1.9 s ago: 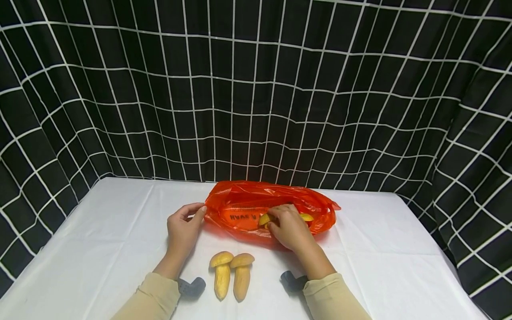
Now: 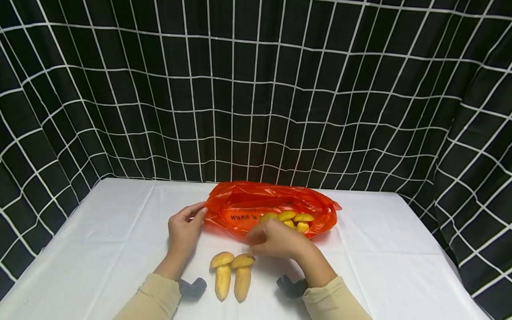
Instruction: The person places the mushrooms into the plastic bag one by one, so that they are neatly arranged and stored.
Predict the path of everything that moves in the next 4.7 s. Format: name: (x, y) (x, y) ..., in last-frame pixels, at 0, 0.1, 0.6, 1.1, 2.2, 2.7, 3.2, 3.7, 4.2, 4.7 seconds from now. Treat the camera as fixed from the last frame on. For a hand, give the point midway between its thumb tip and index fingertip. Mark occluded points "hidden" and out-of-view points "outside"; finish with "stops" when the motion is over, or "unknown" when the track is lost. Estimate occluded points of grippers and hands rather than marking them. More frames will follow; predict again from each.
yellow mushroom with tan cap: (242, 275) (242, 275) (242, 276) (241, 276) (244, 275) (244, 274) (245, 274) (246, 271) (245, 266) (247, 255)
right hand: (259, 239) (258, 244) (253, 255) (252, 256) (255, 257) (256, 256) (256, 255) (256, 252) (255, 246) (257, 237)

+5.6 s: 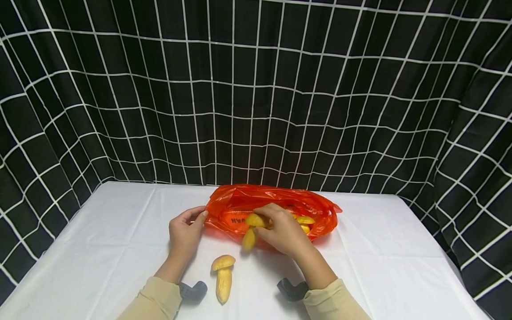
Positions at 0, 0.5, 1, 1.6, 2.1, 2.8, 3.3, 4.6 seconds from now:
yellow mushroom with tan cap: (252, 230) (261, 216) (265, 204) (253, 218) (252, 220) stops
right hand: (265, 214) (275, 203) (278, 191) (266, 203) (265, 206) stops

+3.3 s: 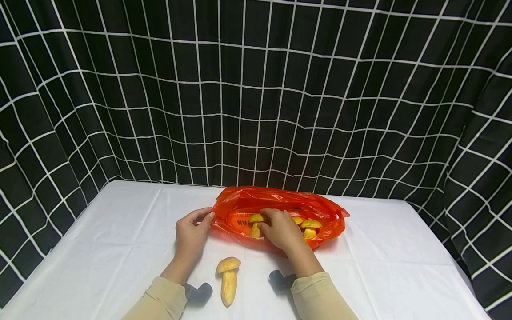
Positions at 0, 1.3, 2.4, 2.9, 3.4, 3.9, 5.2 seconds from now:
right hand: (269, 213) (270, 211) (242, 248) (242, 260) (241, 260) stops

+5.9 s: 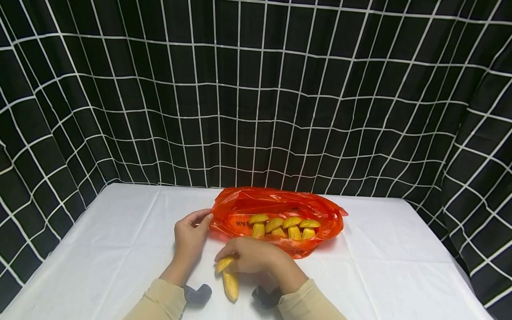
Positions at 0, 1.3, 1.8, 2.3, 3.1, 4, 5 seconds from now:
yellow mushroom with long stem: (229, 276) (227, 261) (234, 252) (239, 233) (249, 219) (240, 223) (241, 225)
right hand: (236, 257) (235, 241) (240, 232) (249, 215) (261, 205) (251, 209) (257, 211)

